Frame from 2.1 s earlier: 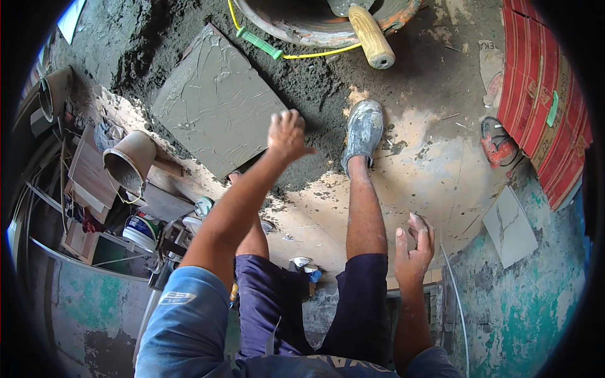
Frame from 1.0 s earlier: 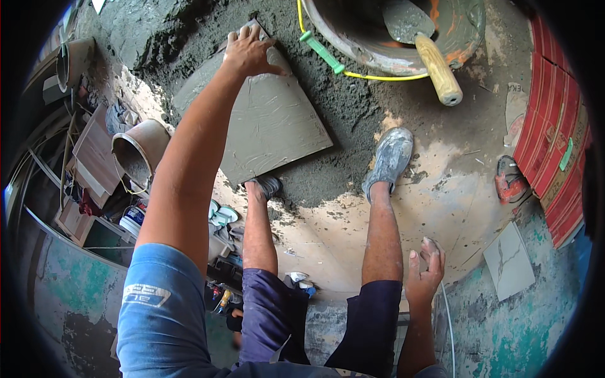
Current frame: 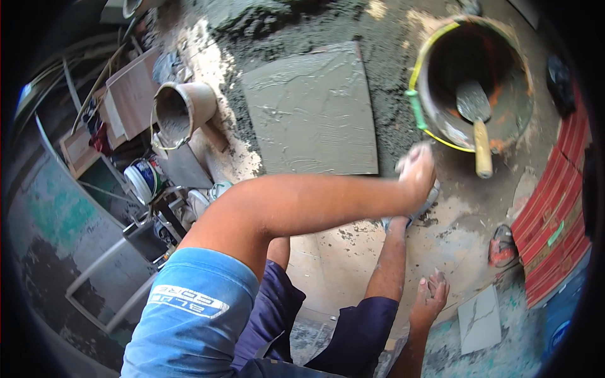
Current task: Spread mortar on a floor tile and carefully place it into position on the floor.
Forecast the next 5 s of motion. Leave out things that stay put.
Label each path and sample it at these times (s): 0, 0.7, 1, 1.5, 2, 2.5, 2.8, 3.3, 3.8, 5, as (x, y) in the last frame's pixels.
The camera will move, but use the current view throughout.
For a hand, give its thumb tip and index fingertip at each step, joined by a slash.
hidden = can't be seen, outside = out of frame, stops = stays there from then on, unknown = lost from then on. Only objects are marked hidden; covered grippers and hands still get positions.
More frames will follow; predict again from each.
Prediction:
white marble-patterned floor tile with mortar-coated back: (312, 112) (313, 113) (300, 112) (283, 116) (273, 118) (326, 113) (269, 175) hidden hidden outside
left hand: (402, 174)/(404, 166) (257, 135)/(266, 134) (261, 138)/(267, 134) (264, 156)/(267, 153) (277, 184)/(275, 183) (345, 211)/(342, 199) (310, 147)/(309, 124) (309, 143)/(313, 130) (370, 244)/(400, 239) (199, 8)/(199, 13)
right hand: (423, 283)/(435, 271) (389, 127)/(394, 131) (348, 114)/(361, 113) (248, 148)/(260, 141) (258, 164)/(271, 165) (347, 177)/(367, 187) (290, 328)/(314, 330) unknown

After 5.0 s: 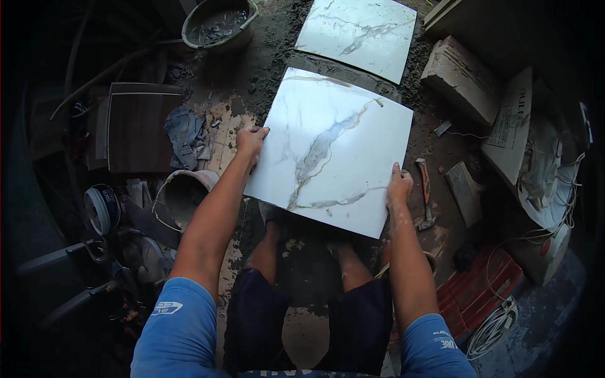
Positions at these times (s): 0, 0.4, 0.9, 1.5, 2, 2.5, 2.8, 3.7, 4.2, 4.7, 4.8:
white marble-patterned floor tile with mortar-coated back: (331, 151) (334, 122) (332, 118) (333, 118) (330, 118) (335, 112) stops
left hand: (268, 128)/(264, 131) (277, 104)/(274, 108) (278, 104)/(275, 108) (276, 104)/(274, 108) (275, 105)/(271, 109) (291, 122)/(286, 113) (317, 116)/(308, 95) (315, 115)/(306, 95) (310, 114)/(303, 94) (324, 75)/(311, 56) (323, 72)/(310, 51)

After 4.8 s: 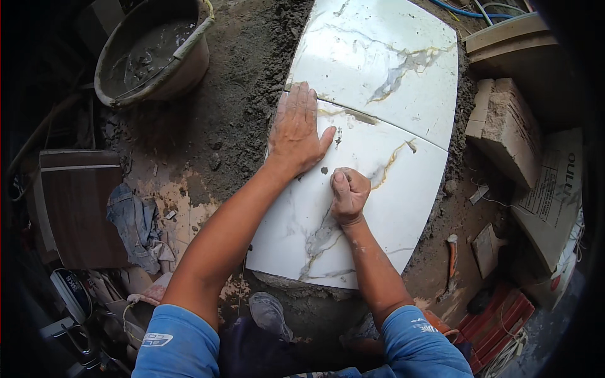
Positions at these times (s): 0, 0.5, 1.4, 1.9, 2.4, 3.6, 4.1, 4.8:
left hand: (335, 130)/(312, 91) (326, 129)/(306, 91) (314, 127)/(298, 90) (341, 125)/(319, 86) (343, 124)/(315, 84) (168, 207)/(155, 190) (311, 227)/(303, 204) (310, 228)/(301, 207)
right hand: (347, 172)/(343, 186) (300, 211)/(319, 222) (452, 183)/(439, 201) (324, 233)/(339, 242) (275, 239)/(295, 246) (272, 279)/(265, 264) (323, 159)/(319, 178) (293, 144)/(300, 166)

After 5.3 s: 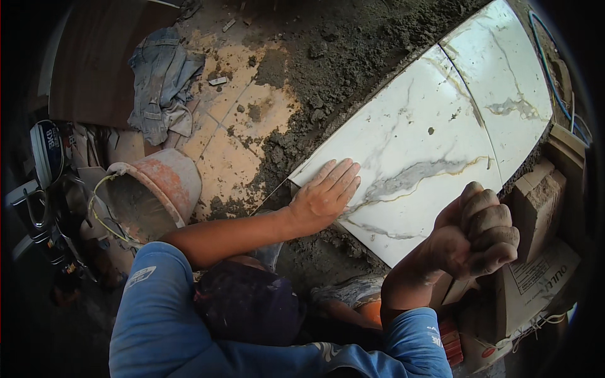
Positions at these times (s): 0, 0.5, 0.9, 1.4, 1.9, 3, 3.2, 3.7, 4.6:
left hand: (343, 210)/(357, 178) (454, 100)/(455, 55) unknown
right hand: (512, 250)/(476, 244) (423, 179)/(425, 191) (501, 193)/(488, 211) (507, 184)/(491, 202) (501, 184)/(487, 200) (380, 222)/(390, 239) (383, 215)/(390, 232) (403, 194)/(405, 213) (316, 197)/(331, 213)

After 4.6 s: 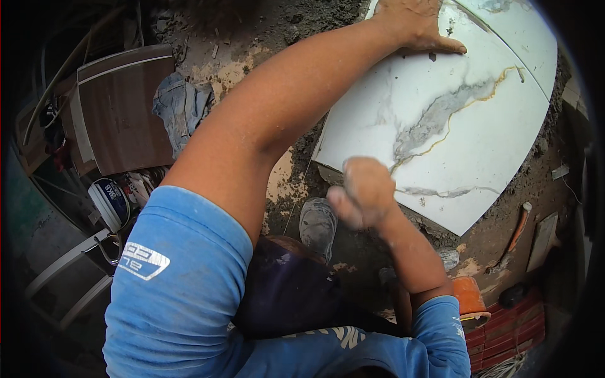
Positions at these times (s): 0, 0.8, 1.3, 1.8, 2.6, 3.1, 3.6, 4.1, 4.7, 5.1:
right hand: (335, 168)/(357, 181) (469, 133)/(508, 135) (466, 109)/(500, 109) (551, 97)/(540, 109) (513, 127)/(518, 128) (505, 139)/(519, 138) (508, 142)/(520, 142) (433, 27)/(467, 16) (488, 74)/(522, 74) (468, 136)/(498, 129)

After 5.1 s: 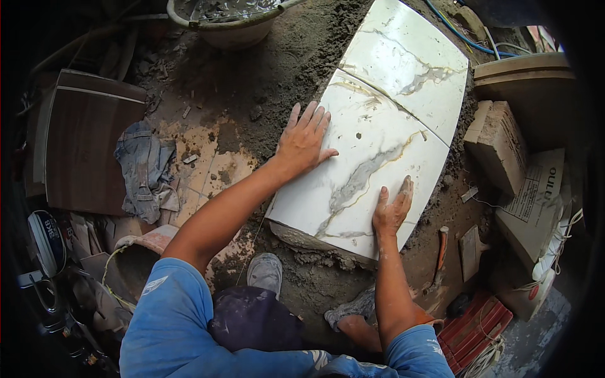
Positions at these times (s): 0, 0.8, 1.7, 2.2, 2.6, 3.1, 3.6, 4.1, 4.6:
left hand: (334, 152)/(325, 115) (355, 111)/(348, 70) (359, 115)/(350, 73) (364, 115)/(355, 71) (332, 129)/(337, 97) (338, 158)/(345, 101) (338, 145)/(343, 81) (341, 137)/(348, 73) (395, 141)/(405, 105)
right hand: (385, 189)/(409, 179) (447, 191)/(414, 206) (374, 175)/(369, 191) (267, 226)/(268, 194) (318, 218)/(321, 208) (391, 154)/(392, 164) (387, 141)/(384, 156) (412, 163)/(428, 162) (479, 175)/(465, 185)

